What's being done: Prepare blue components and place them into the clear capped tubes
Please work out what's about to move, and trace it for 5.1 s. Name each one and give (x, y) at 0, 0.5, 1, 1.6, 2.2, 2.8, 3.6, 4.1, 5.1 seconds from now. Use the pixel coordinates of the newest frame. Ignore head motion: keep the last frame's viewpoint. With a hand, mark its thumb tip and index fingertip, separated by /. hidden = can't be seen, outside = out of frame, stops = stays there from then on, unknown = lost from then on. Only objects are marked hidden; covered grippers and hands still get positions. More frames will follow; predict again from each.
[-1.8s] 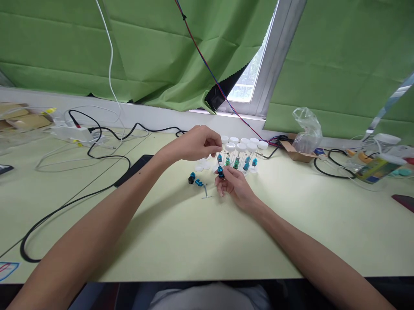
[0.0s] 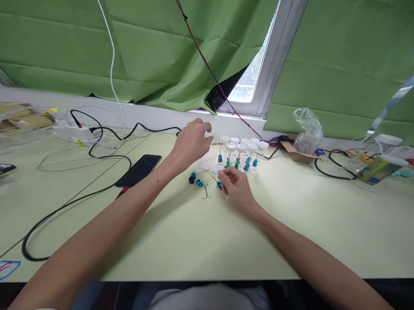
blue component with metal stem: (219, 184) (216, 188) (214, 192) (213, 193) (212, 195) (215, 191) (225, 181) (229, 181) (226, 178)
clear plastic tube with white base: hidden hidden (202, 151) (202, 151) (210, 149) (217, 143) (215, 174) (210, 204) (208, 205)
left hand: (212, 136)/(212, 133) (210, 143)/(207, 134) (206, 147)/(205, 142) (206, 148)/(206, 143) (216, 132)/(212, 129) (233, 105)/(237, 103) (219, 154)/(216, 146) (228, 180)/(225, 169) (229, 189)/(228, 178)
right hand: (219, 172)/(222, 179) (215, 177)/(218, 184) (214, 181)/(215, 188) (215, 182)/(215, 188) (214, 182)/(215, 189) (216, 179)/(218, 186) (226, 170)/(228, 177) (232, 167)/(232, 173) (239, 161)/(239, 169)

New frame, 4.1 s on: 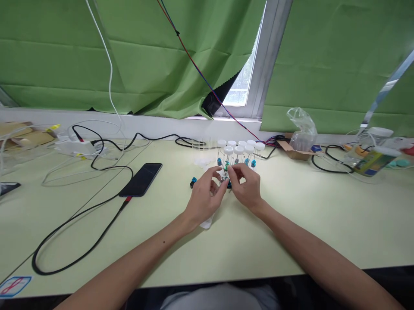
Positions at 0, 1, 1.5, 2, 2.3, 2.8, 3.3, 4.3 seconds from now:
blue component with metal stem: (228, 183) (225, 180) (225, 181) (216, 184) (214, 185) (215, 187) (215, 188) (216, 193)
left hand: (228, 182)/(224, 171) (229, 191)/(227, 180) (229, 187)/(226, 184) (226, 183)/(221, 176) (225, 182)/(220, 174) (227, 184)/(223, 180) (229, 185)/(228, 186) (228, 191)/(221, 178)
right hand: (230, 169)/(231, 175) (236, 163)/(237, 171) (234, 164)/(236, 172) (227, 168)/(229, 177) (225, 171)/(227, 178) (224, 173)/(226, 174) (220, 175)/(223, 177) (218, 181)/(218, 184)

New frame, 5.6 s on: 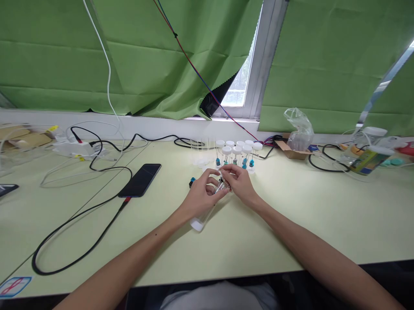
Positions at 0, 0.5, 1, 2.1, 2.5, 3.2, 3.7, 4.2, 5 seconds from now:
blue component with metal stem: hidden hidden hidden hidden hidden (203, 188) (203, 189) (206, 201) (207, 204)
clear plastic tube with white base: (207, 208) (208, 209) (208, 209) (208, 208) (206, 202) (206, 195) (207, 197) (208, 199) (208, 200)
left hand: (230, 188)/(222, 177) (230, 188)/(221, 177) (230, 191)/(219, 178) (230, 187)/(220, 176) (224, 181)/(216, 163) (216, 177)/(209, 162) (217, 178)/(209, 166) (217, 177)/(210, 174) (218, 177)/(209, 175)
right hand: (221, 171)/(221, 172) (221, 170)/(222, 175) (222, 169)/(223, 175) (221, 170)/(223, 176) (224, 167)/(220, 168) (217, 178)/(217, 167) (216, 179)/(215, 169) (216, 179)/(215, 170) (219, 176)/(215, 170)

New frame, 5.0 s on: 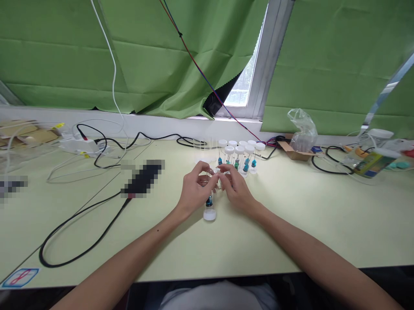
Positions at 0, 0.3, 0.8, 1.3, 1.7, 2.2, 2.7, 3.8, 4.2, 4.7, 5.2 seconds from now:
blue component with metal stem: (209, 202) (201, 189) hidden hidden hidden hidden hidden hidden hidden hidden hidden
clear plastic tube with white base: (210, 199) (201, 185) (203, 182) (205, 185) (207, 187) (207, 187) (205, 184) stops
thin metal pin: hidden (219, 189) hidden hidden hidden (219, 183) (215, 192) (216, 190) (218, 173) (214, 171) (215, 174)
left hand: (220, 176)/(211, 174) (208, 163)/(198, 161) (209, 167)/(200, 158) (212, 170)/(204, 164) (212, 171)/(205, 167) (213, 171)/(206, 167) (213, 171)/(203, 162) (216, 175)/(210, 168) (215, 177)/(211, 169) (211, 177)/(208, 169) (216, 181)/(215, 172)
right hand: (221, 175)/(217, 169) (220, 178)/(218, 181) (221, 188)/(219, 190) (220, 189)/(220, 189) (222, 188)/(221, 190) (223, 187)/(224, 188) (224, 187)/(225, 191) (226, 185)/(225, 189) (225, 174)/(224, 177) (223, 173)/(222, 176) (222, 175)/(219, 178)

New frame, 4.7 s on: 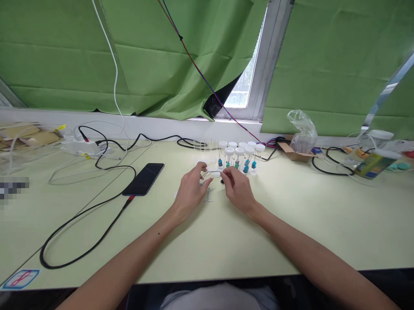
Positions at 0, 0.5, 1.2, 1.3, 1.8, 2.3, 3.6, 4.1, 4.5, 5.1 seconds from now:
blue component with metal stem: hidden hidden hidden hidden (207, 189) (215, 192) (216, 188) stops
clear plastic tube with white base: (203, 182) (206, 183) (204, 181) (204, 181) (208, 182) (215, 187) stops
left hand: (211, 178)/(209, 170) (217, 182)/(215, 173) (216, 174)/(209, 165) (214, 171)/(207, 162) (208, 169)/(201, 159) (219, 176)/(213, 166) (209, 181)/(214, 179) (210, 178)/(211, 171) (212, 182)/(215, 176) (208, 177)/(213, 175)
right hand: (224, 174)/(222, 178) (222, 176)/(220, 179) (225, 174)/(221, 175) (225, 176)/(221, 173) (228, 181)/(221, 172) (226, 172)/(219, 171) (211, 191)/(213, 182) stops

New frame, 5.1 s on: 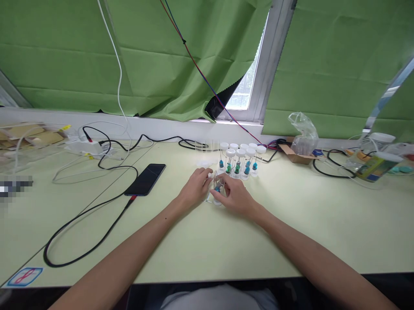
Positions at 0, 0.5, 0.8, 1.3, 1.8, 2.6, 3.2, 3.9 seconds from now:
blue component with metal stem: (218, 189) (227, 190) (227, 190) (227, 191) (226, 192) (225, 193) stops
left hand: (209, 178)/(215, 176) (206, 163)/(208, 165) (209, 164)/(209, 167) (216, 171)/(214, 171) (209, 164)/(215, 174) (217, 174)/(216, 179) (216, 174)/(218, 175) (212, 171)/(216, 178)
right hand: (213, 192)/(215, 184) (221, 189)/(223, 186) (221, 191)/(224, 189) (221, 192)/(223, 189) (220, 193)/(223, 191) (219, 194)/(220, 191) (218, 192)/(220, 191) (215, 193)/(216, 190)

